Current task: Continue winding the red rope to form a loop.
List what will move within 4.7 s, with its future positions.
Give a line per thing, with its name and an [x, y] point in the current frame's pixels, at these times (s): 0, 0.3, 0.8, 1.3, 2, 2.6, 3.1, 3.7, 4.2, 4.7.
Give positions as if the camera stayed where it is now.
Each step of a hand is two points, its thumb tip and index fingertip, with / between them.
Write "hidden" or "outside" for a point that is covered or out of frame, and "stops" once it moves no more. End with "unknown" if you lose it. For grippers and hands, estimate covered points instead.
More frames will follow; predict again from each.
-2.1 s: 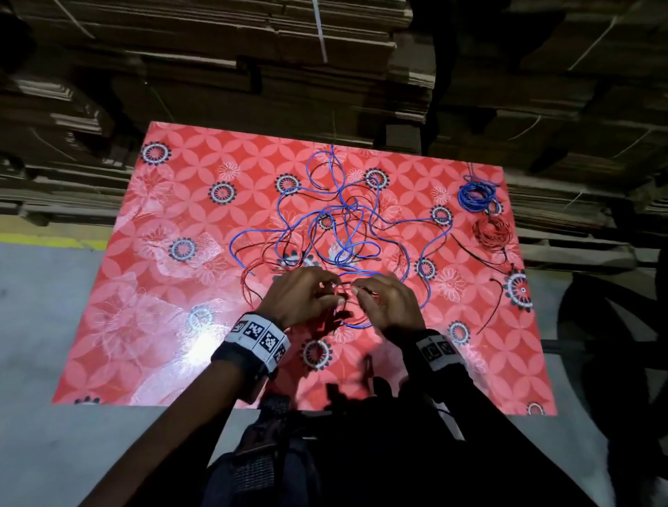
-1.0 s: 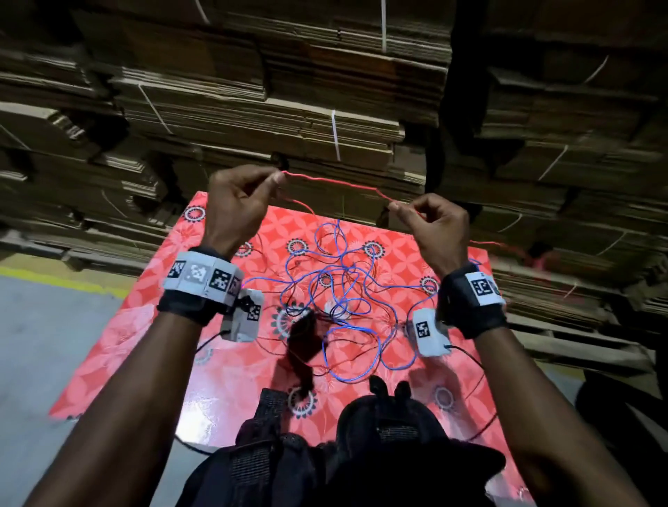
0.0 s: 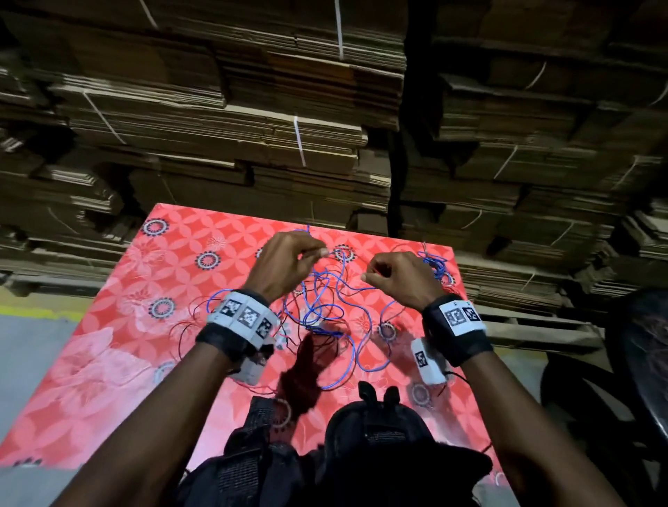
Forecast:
red rope: [350, 263] [353, 252] [367, 265] [372, 257] [403, 256] [422, 257] [447, 257] [410, 259] [443, 228] [461, 211]
left hand: [327, 253]/[326, 258] [288, 231]/[291, 234] [331, 243]/[330, 239] [366, 258]/[364, 246] [387, 239]/[380, 258] [398, 219]/[398, 241] [412, 265]/[408, 287] [390, 244]/[378, 245] [383, 221]/[382, 238] [403, 268]/[388, 278]
right hand: [363, 276]/[371, 278] [393, 277]/[394, 273] [380, 268]/[378, 264] [385, 259]/[373, 269] [416, 264]/[400, 269] [447, 242]/[436, 251] [479, 220]/[468, 233] [422, 247]/[414, 267] [450, 237]/[457, 255] [451, 208]/[438, 227]

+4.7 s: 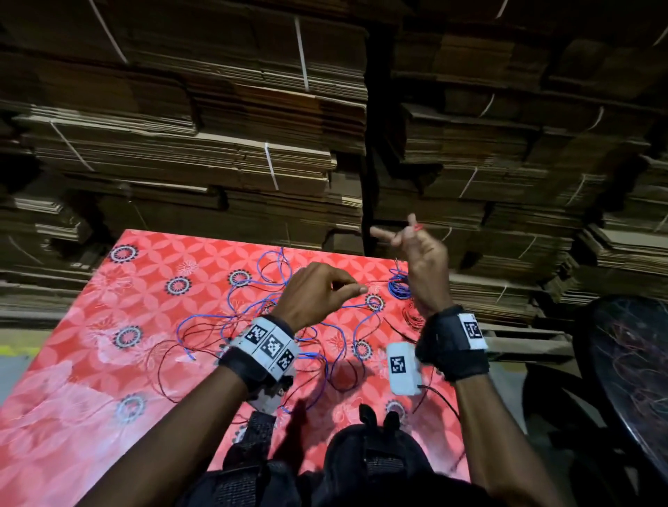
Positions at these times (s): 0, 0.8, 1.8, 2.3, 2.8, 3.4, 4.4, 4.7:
red rope: [416, 230] [383, 272] [410, 248] [390, 257] [432, 227] [400, 257] [450, 225] [419, 250]
left hand: [366, 286]/[354, 296] [352, 247]/[343, 260] [348, 262]/[339, 272] [347, 230]/[344, 234] [377, 293]/[374, 311] [331, 227]/[328, 223] [362, 298]/[355, 313] [339, 257]/[339, 267]
right hand: [407, 228]/[396, 245] [381, 261]/[379, 274] [393, 252]/[383, 267] [390, 264]/[384, 278] [451, 206]/[462, 207] [379, 266]/[373, 284] [456, 212]/[432, 205] [396, 257]/[391, 269]

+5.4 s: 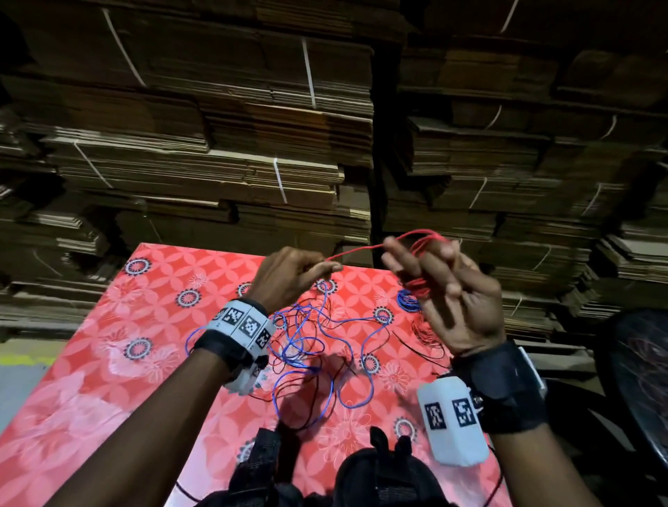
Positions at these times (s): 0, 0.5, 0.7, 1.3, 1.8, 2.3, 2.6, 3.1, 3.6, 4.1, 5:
red rope: [422, 256] [449, 227] [423, 243] [419, 272] [417, 248] [439, 231] [447, 223] [431, 224] [392, 230] [364, 234] [378, 248]
left hand: [339, 265]/[324, 277] [369, 311]/[343, 319] [354, 292]/[340, 299] [316, 281]/[317, 271] [321, 301]/[322, 284] [287, 294]/[262, 292] [268, 262]/[255, 280] [216, 247]/[216, 246] [209, 271]/[202, 286] [313, 250]/[314, 257] [329, 267]/[337, 278]
right hand: [433, 249]/[425, 254] [467, 207]/[452, 205] [405, 250]/[397, 259] [395, 286]/[393, 300] [401, 259]/[392, 276] [423, 240]/[410, 253] [433, 228]/[419, 239] [421, 228]/[406, 237] [379, 233]/[364, 245] [351, 240]/[338, 253] [388, 232]/[382, 238]

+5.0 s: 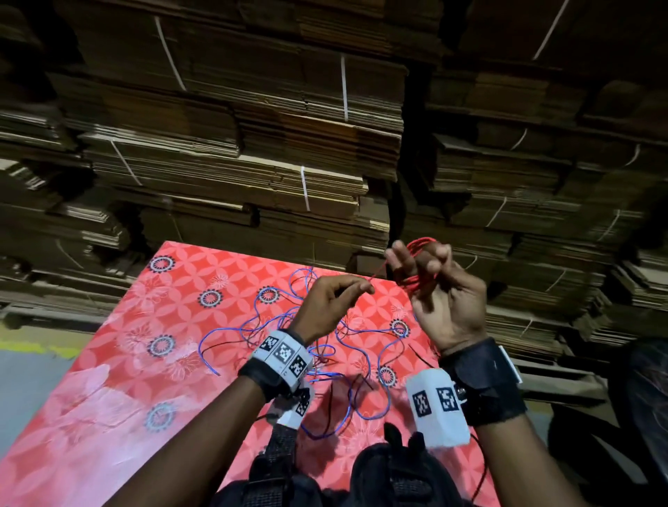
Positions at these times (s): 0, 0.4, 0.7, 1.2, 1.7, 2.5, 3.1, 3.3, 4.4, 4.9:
red rope: [419, 263] [440, 245] [429, 249] [396, 289] [434, 256] [462, 252] [419, 291] [401, 305] [490, 209] [445, 255]
left hand: [365, 279]/[372, 290] [379, 319]/[386, 333] [365, 306]/[359, 319] [360, 247]/[350, 247] [387, 285]/[398, 279] [399, 327]/[402, 343] [359, 263]/[358, 262] [362, 254]/[363, 257] [351, 309]/[348, 328] [345, 281]/[328, 305]
right hand: [433, 250]/[429, 256] [450, 225]/[420, 223] [405, 255]/[392, 265] [387, 298]/[380, 320] [458, 238]/[466, 235] [476, 234]/[463, 229] [390, 300]/[399, 323] [385, 318]/[400, 347] [518, 189]/[517, 188] [424, 256]/[414, 271]

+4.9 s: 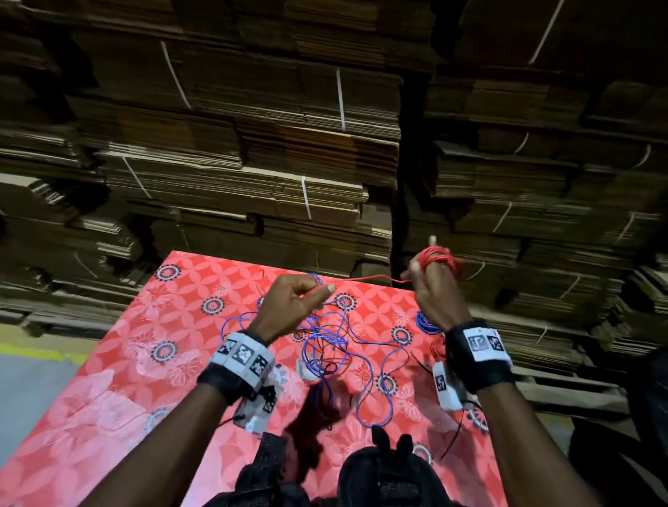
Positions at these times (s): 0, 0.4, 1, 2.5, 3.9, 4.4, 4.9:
red rope: [435, 258] [408, 297] [420, 272] [432, 272] [463, 253] [482, 257] [446, 271]
left hand: [333, 285]/[318, 309] [325, 257]/[303, 272] [331, 285]/[331, 279] [285, 290]/[282, 289] [320, 337]/[339, 318] [316, 333]/[341, 306] [318, 317]/[342, 302]
right hand: [415, 260]/[407, 275] [377, 316]/[396, 323] [440, 256]/[431, 273] [454, 248]/[448, 259] [478, 243]/[479, 228] [508, 247]/[488, 236] [393, 287]/[420, 264]

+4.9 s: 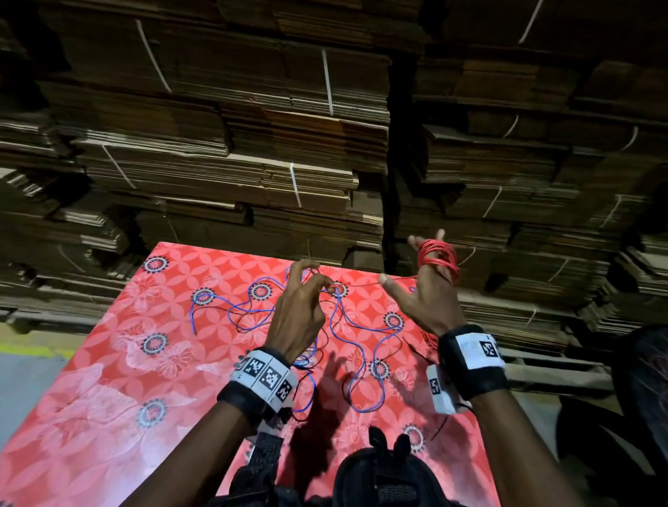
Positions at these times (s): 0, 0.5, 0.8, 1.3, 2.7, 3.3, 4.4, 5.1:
red rope: [436, 254] [413, 278] [391, 297] [412, 279] [402, 262] [427, 263] [436, 263] [416, 275]
left hand: [309, 303]/[333, 288] [308, 271]/[304, 273] [302, 257]/[303, 267] [327, 267]/[332, 271] [317, 279]/[318, 293] [307, 315]/[309, 302] [258, 298]/[268, 302] [256, 299]/[255, 296]
right hand: [383, 272]/[411, 248] [385, 293]/[404, 306] [362, 310]/[385, 330] [381, 287]/[397, 302] [371, 273]/[390, 286] [396, 267]/[411, 284] [408, 263]/[420, 286] [387, 279]/[402, 297]

